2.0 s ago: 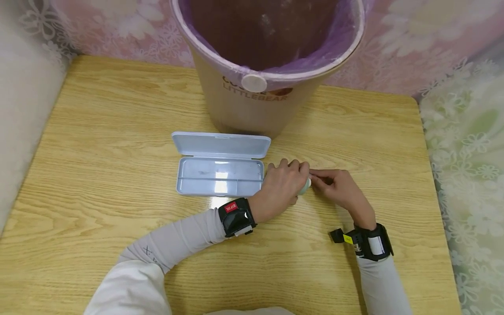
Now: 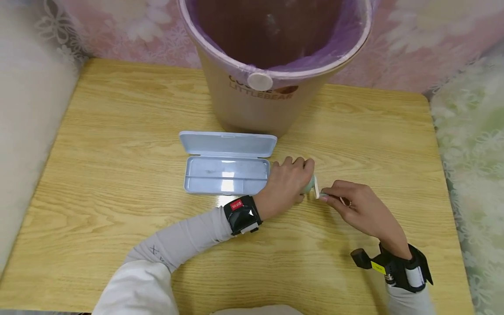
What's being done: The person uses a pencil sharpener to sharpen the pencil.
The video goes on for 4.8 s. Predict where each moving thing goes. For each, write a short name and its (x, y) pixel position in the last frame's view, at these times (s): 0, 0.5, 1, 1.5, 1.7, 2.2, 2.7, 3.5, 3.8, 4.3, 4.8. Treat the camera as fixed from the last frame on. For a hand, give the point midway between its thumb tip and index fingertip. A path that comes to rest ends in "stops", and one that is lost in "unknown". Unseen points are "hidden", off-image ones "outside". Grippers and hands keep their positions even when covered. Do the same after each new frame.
white and green pencil sharpener crank handle: (318, 191) (321, 186) (323, 175) (320, 169) (319, 168) (316, 168) (315, 171) (317, 182) (315, 190) (316, 194) (321, 189)
right hand: (325, 200) (328, 191) (330, 175) (327, 169) (324, 166) (321, 165) (318, 169) (318, 183) (317, 192) (320, 202) (327, 194)

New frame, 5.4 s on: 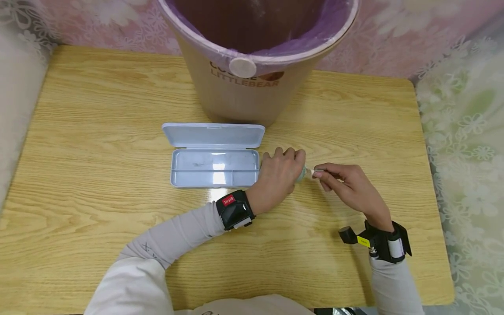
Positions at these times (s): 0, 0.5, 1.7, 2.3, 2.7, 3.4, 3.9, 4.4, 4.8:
white and green pencil sharpener crank handle: (313, 172) (312, 164) (306, 160) (306, 171) (305, 177) (307, 184) (309, 181) (313, 168) (312, 163)
right hand: (320, 178) (320, 167) (306, 159) (306, 176) (307, 178) (311, 190) (316, 186) (319, 170) (319, 163)

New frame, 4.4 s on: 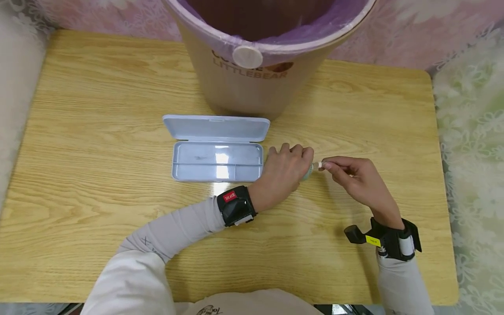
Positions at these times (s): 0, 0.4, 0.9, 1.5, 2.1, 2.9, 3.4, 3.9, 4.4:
white and green pencil sharpener crank handle: (320, 165) (318, 159) (315, 155) (313, 160) (313, 163) (311, 182) (313, 183) (319, 174) (318, 175)
left hand: (302, 163) (302, 163) (302, 164) (303, 164) (302, 166) stops
right hand: (326, 168) (326, 160) (320, 150) (314, 158) (314, 161) (315, 188) (320, 190) (328, 178) (323, 181)

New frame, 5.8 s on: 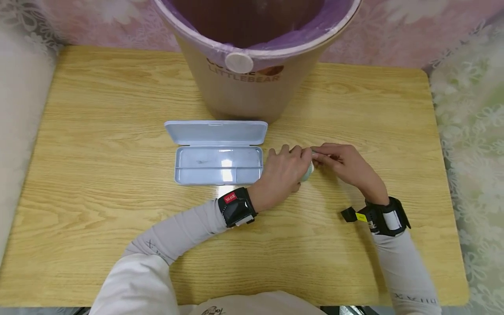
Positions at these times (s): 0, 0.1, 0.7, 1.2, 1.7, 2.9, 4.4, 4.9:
white and green pencil sharpener crank handle: (313, 157) (314, 160) (313, 170) (313, 182) (318, 175) (315, 155) (312, 175) (313, 182)
right hand: (314, 154) (313, 155) (313, 177) (318, 188) (325, 183) (322, 154) (313, 180) (316, 189)

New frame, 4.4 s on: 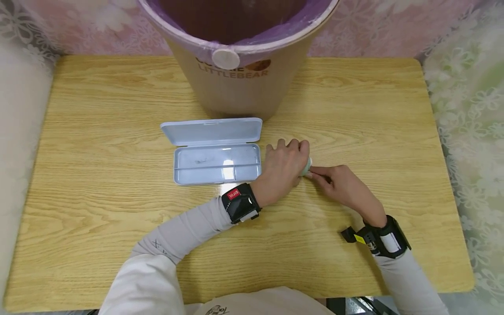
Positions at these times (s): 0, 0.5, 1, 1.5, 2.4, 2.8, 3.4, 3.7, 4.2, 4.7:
white and green pencil sharpener crank handle: (310, 169) (310, 175) (315, 169) (313, 152) (310, 154) (311, 161) (310, 171) (309, 177) (314, 171) (312, 149)
right hand: (310, 174) (314, 182) (322, 176) (319, 154) (310, 151) (310, 160) (310, 174) (313, 181) (320, 175) (317, 147)

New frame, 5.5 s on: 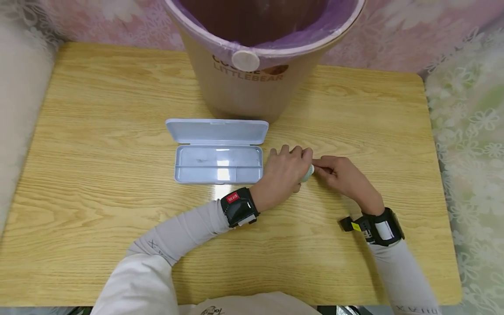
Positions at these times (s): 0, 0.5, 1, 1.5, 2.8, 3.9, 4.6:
white and green pencil sharpener crank handle: (313, 165) (310, 181) (315, 182) (320, 169) (314, 169) (314, 183) (318, 159)
right hand: (314, 167) (313, 188) (320, 189) (326, 173) (315, 177) (323, 188) (325, 160)

